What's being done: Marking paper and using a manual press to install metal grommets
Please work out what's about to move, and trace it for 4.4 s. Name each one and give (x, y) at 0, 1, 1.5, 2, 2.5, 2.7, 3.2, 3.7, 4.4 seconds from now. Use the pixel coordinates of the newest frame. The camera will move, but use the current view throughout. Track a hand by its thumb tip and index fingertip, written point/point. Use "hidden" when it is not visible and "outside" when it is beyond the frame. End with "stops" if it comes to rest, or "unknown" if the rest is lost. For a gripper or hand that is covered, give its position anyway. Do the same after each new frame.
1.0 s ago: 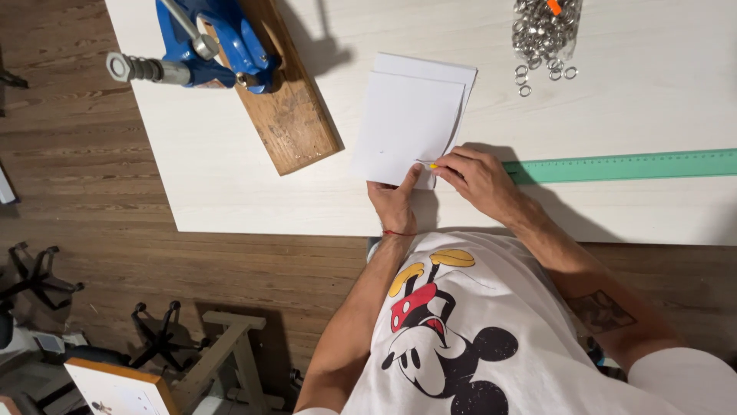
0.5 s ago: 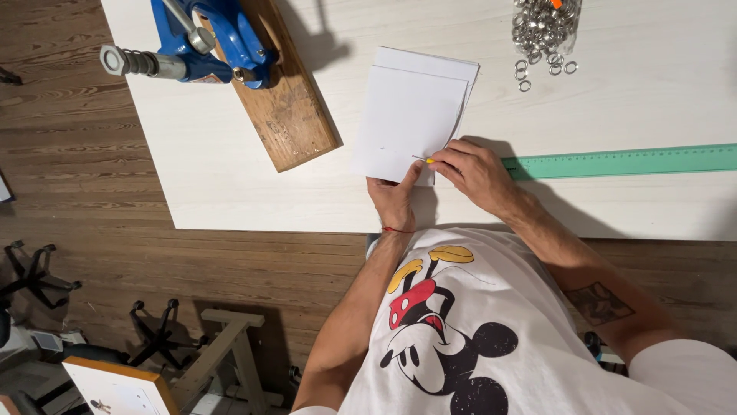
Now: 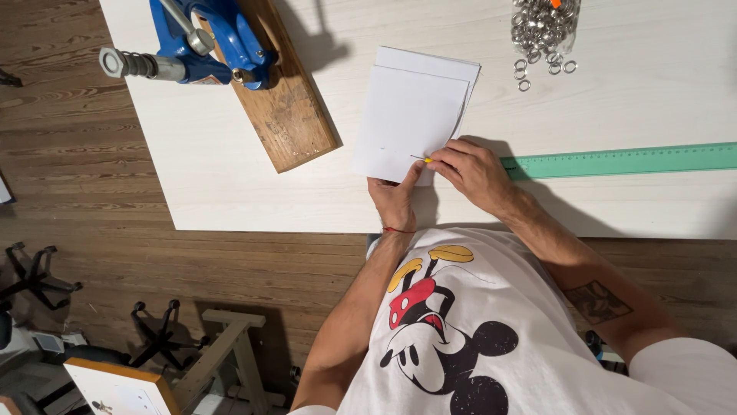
yellow-handled awl: (428, 160) (430, 168) (429, 166) (428, 163) (434, 146) (434, 144) (431, 143) (429, 147) (450, 128)
left hand: (430, 160)/(392, 147) (419, 165)/(412, 165) (419, 162)/(412, 160) (418, 160)/(410, 156) (415, 156)/(407, 151) (414, 158)/(407, 154) (414, 159)/(408, 153) (415, 158)/(410, 153) (410, 160)/(398, 185)
right hand: (429, 162)/(431, 162) (430, 167)/(444, 181) (426, 164)/(442, 178) (425, 164)/(438, 173) (436, 146)/(431, 144) (431, 141)/(428, 142) (431, 139)/(428, 147) (427, 144)/(429, 152) (449, 130)/(445, 135)

